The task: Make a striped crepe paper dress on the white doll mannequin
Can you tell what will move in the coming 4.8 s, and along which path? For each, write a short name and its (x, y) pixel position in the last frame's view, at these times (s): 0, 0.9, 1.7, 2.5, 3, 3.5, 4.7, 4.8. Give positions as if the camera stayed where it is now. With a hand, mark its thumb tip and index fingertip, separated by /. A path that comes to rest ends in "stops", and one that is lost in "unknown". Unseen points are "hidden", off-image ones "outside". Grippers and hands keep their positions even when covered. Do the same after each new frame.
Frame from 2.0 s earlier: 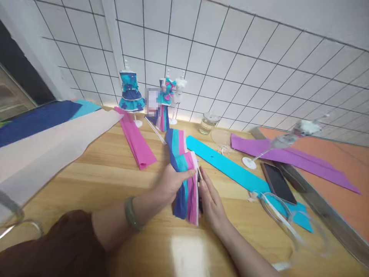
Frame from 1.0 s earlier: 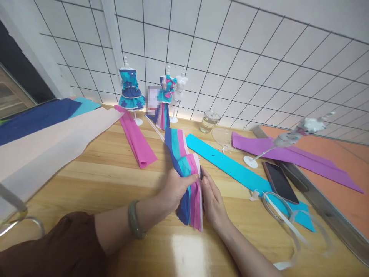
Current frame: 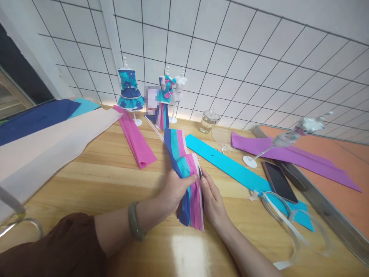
striped crepe paper sheet: (187, 176) (187, 176) (185, 176) (186, 185) (188, 189) stops
left hand: (198, 174)/(194, 167) (201, 175)/(196, 168) (194, 165)/(191, 157) (198, 171)/(192, 160) (200, 175)/(194, 163) stops

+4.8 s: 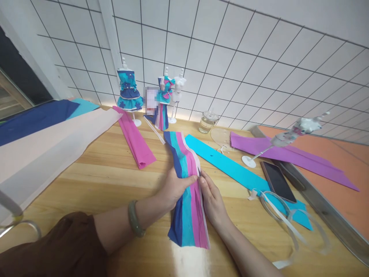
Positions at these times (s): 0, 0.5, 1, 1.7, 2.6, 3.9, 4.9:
striped crepe paper sheet: (189, 190) (182, 190) (185, 192) (188, 199) stops
left hand: (201, 175)/(193, 163) (185, 156)/(190, 160) (193, 166)/(193, 159) (199, 174)/(195, 165) (198, 174)/(194, 164) (196, 172)/(191, 163) (195, 172)/(190, 162)

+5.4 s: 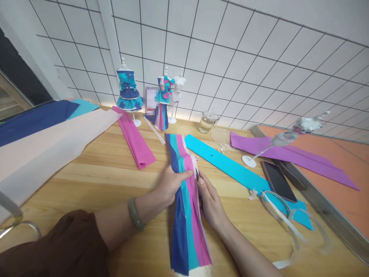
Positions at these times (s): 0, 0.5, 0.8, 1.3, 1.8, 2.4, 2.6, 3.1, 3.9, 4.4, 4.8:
left hand: (195, 171)/(190, 161) (200, 177)/(195, 168) (201, 178)/(196, 166) (200, 177)/(195, 167) (201, 178)/(196, 167) (201, 178)/(196, 168) (202, 178)/(196, 168) (202, 178)/(196, 167) (185, 159)/(196, 164) (190, 166)/(190, 162) (189, 164)/(190, 159)
right hand: (200, 177)/(194, 166) (203, 176)/(198, 163) (203, 176)/(198, 163) (203, 176)/(198, 164) (202, 175)/(196, 163) (203, 175)/(197, 163) (202, 175)/(196, 164) (202, 175)/(196, 163) (200, 176)/(193, 166) (194, 178)/(188, 170) (196, 178)/(191, 169)

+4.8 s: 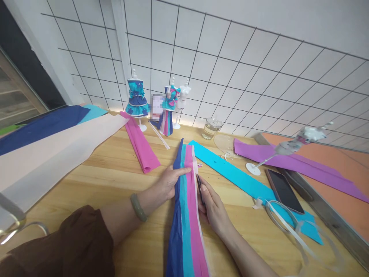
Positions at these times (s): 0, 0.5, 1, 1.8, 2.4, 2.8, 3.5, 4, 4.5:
left hand: (194, 170)/(195, 165) (198, 174)/(195, 166) (199, 175)/(194, 167) (202, 179)/(197, 172) (203, 179)/(198, 170) (202, 180)/(197, 171) (201, 180)/(196, 173) (202, 180)/(197, 173) (187, 161)/(196, 168)

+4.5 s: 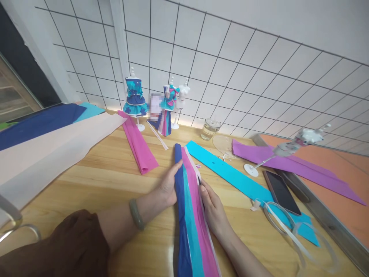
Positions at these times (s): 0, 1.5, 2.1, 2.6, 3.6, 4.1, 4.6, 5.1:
left hand: (185, 163)/(195, 170) (201, 180)/(197, 167) (199, 180)/(196, 171) (199, 181)/(195, 172) (200, 182)/(196, 172) (195, 174)/(191, 169) (198, 178)/(194, 172) (201, 181)/(196, 173)

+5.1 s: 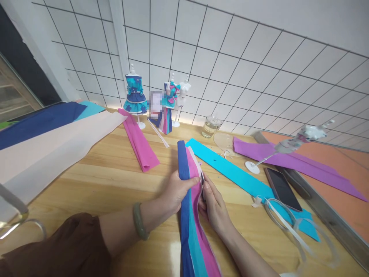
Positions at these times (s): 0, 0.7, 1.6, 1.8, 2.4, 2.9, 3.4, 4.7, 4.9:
left hand: (202, 178)/(198, 170) (202, 178)/(198, 171) (201, 178)/(198, 172) (201, 179)/(197, 172) (200, 175)/(197, 169) (197, 172)/(193, 166) (200, 176)/(195, 169) (202, 179)/(197, 172) (202, 180)/(198, 173)
right hand: (204, 182)/(200, 171) (204, 182)/(198, 172) (203, 181)/(196, 173) (203, 181)/(197, 172) (203, 181)/(194, 174) (201, 185)/(193, 174) (204, 183)/(199, 171) stops

